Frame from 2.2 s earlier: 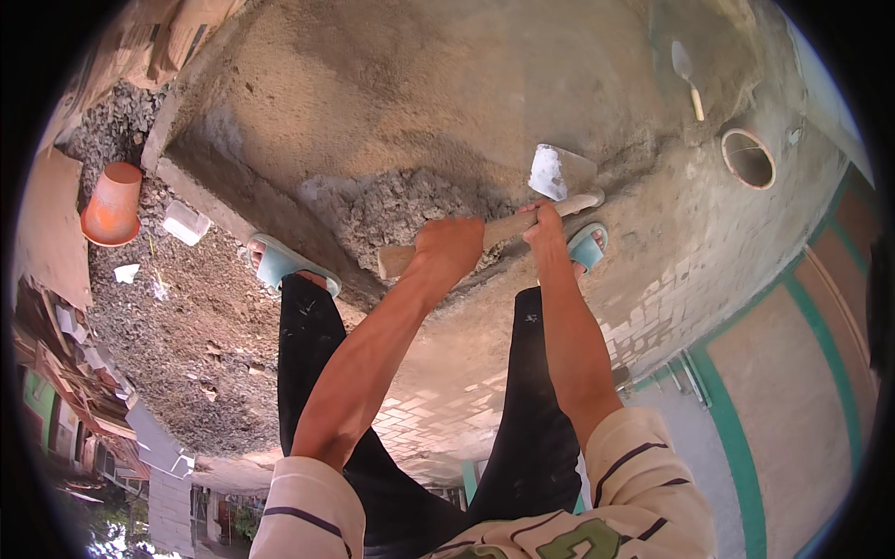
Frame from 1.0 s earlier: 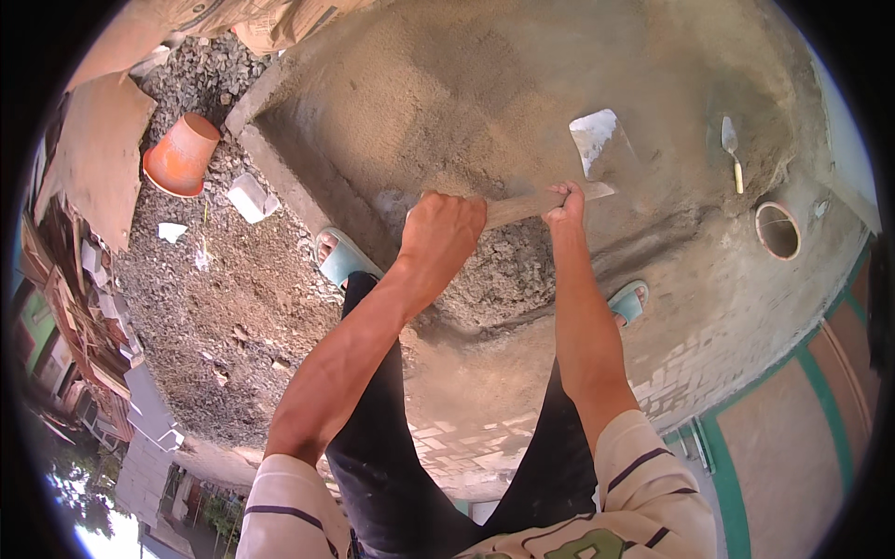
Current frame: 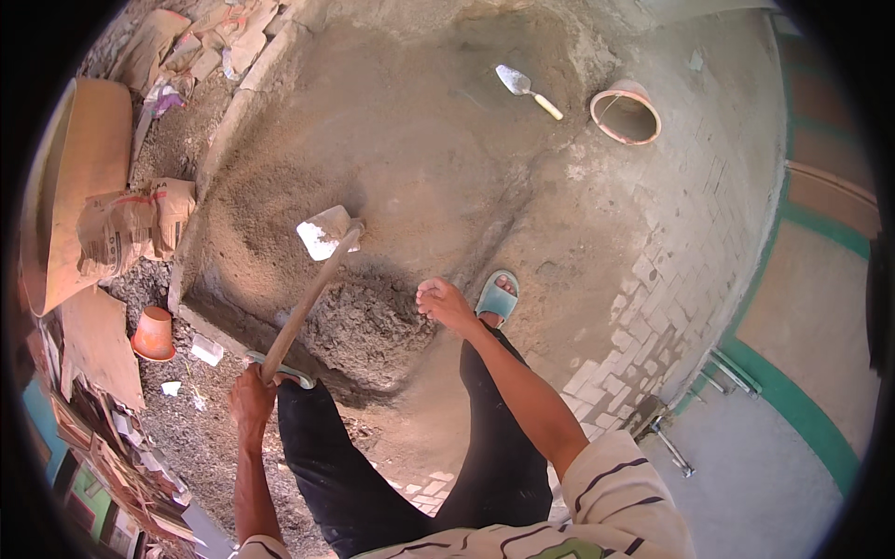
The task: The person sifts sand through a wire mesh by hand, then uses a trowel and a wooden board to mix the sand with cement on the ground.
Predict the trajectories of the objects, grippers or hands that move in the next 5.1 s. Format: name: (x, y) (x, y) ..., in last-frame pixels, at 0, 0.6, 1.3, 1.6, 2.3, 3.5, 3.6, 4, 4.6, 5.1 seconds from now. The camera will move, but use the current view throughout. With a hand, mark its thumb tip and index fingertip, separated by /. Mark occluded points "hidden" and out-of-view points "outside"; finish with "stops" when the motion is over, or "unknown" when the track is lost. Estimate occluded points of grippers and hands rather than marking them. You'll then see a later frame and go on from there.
hoe with wooden handle: (316, 286) (320, 283) (290, 309) (289, 310) (297, 317) (287, 300) (306, 279) (297, 301) stops
metal trowel with pale handle: (524, 88) (524, 88) (524, 88) (524, 88) (524, 88) (518, 87) (523, 85) (530, 79) (563, 103) (565, 79)
gray-green wire mesh sheet: (506, 67) (506, 67) (506, 67) (506, 67) (506, 67) (506, 67) (506, 67) (482, 68) (472, 96) (445, 127)
left hand: (270, 384)/(260, 373) (295, 374)/(279, 369) (305, 410)/(298, 416) (296, 405)/(282, 398) (302, 343)/(292, 335) (287, 303)/(275, 291) (323, 249)/(308, 240) (457, 97)/(438, 105) (426, 140)/(411, 131) (423, 184)/(405, 175)
right hand: (423, 296)/(422, 292) (631, 357)/(630, 358) (622, 230)/(619, 231) (591, 183)/(589, 181) (546, 102)/(545, 95) (534, 106)/(538, 96) (537, 104)/(540, 94) (545, 101)/(551, 93) (564, 109)/(564, 110) (557, 77)/(558, 76)

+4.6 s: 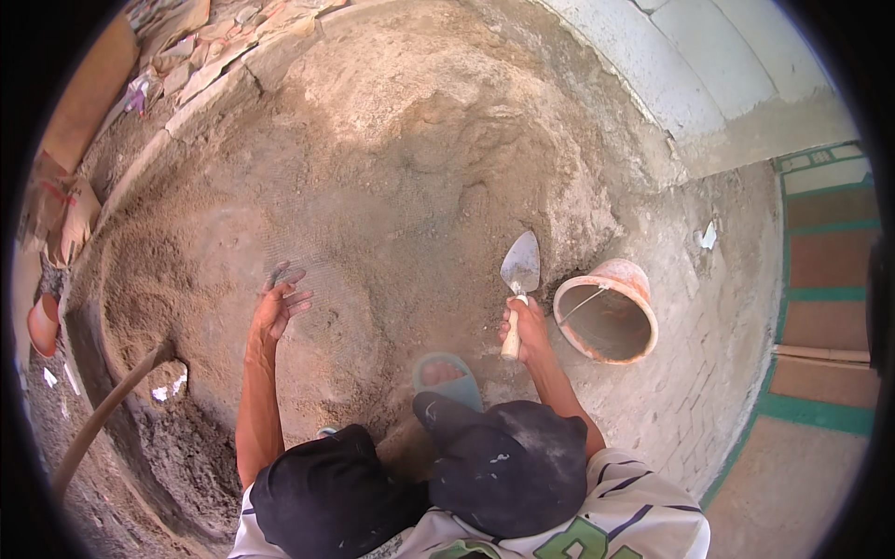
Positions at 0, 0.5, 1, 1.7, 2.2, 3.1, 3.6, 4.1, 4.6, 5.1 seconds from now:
metal trowel with pale handle: (519, 282) (539, 244) (394, 255) (484, 304) (500, 308) (495, 290) (491, 265) (415, 236) (486, 173) (443, 272)
gray-green wire mesh sheet: (366, 240) (310, 278) (307, 287) (308, 286) (302, 292) (302, 302) (308, 288) (317, 275) (314, 273) (309, 276)
left hand: (295, 286)/(291, 263) (277, 345)/(267, 321) (276, 338)/(269, 318) (266, 341)/(265, 331) (278, 347)/(274, 337) (284, 350)/(283, 337) (277, 350)/(277, 332) (272, 341)/(274, 320) (276, 350)/(276, 329) (275, 349)/(275, 329)
right hand: (515, 294)/(518, 294) (527, 238)/(531, 238) (413, 304)/(422, 291) (477, 313)/(481, 315) (479, 273)/(487, 252) (493, 310)/(507, 292) (486, 275)/(492, 271) (431, 283)/(439, 269) (488, 189)/(491, 185) (451, 286)/(453, 285)

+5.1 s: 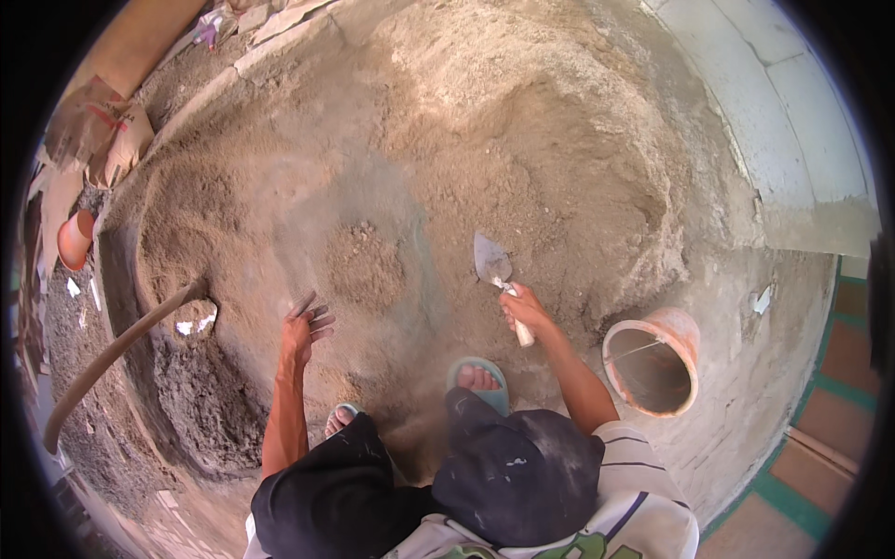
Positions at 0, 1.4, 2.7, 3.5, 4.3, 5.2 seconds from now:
metal trowel with pale handle: (499, 275) (531, 224) (448, 214) (524, 221) (587, 192) (542, 235)
right hand: (504, 291)/(506, 290) (529, 242)/(533, 240) (471, 251)/(482, 245) (521, 238)/(525, 244) (589, 202)/(590, 197) (534, 235)/(537, 238)

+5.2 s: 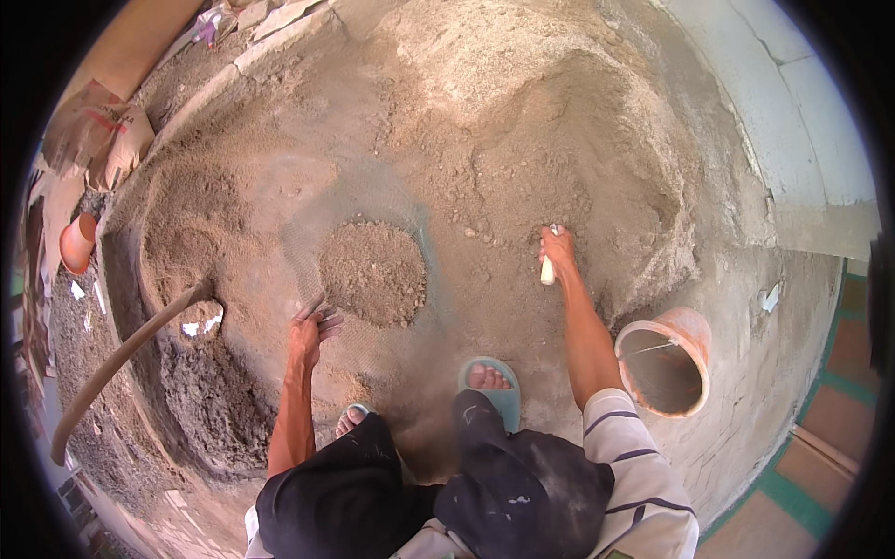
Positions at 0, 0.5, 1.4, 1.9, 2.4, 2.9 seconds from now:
metal trowel with pale handle: (552, 232) (455, 240) (510, 210) (500, 271) (526, 211) (489, 204)
right hand: (544, 232)/(547, 235) (474, 275)/(485, 272) (508, 230)/(515, 233) (518, 283)/(520, 285) (526, 231)/(532, 236) (469, 229)/(493, 208)

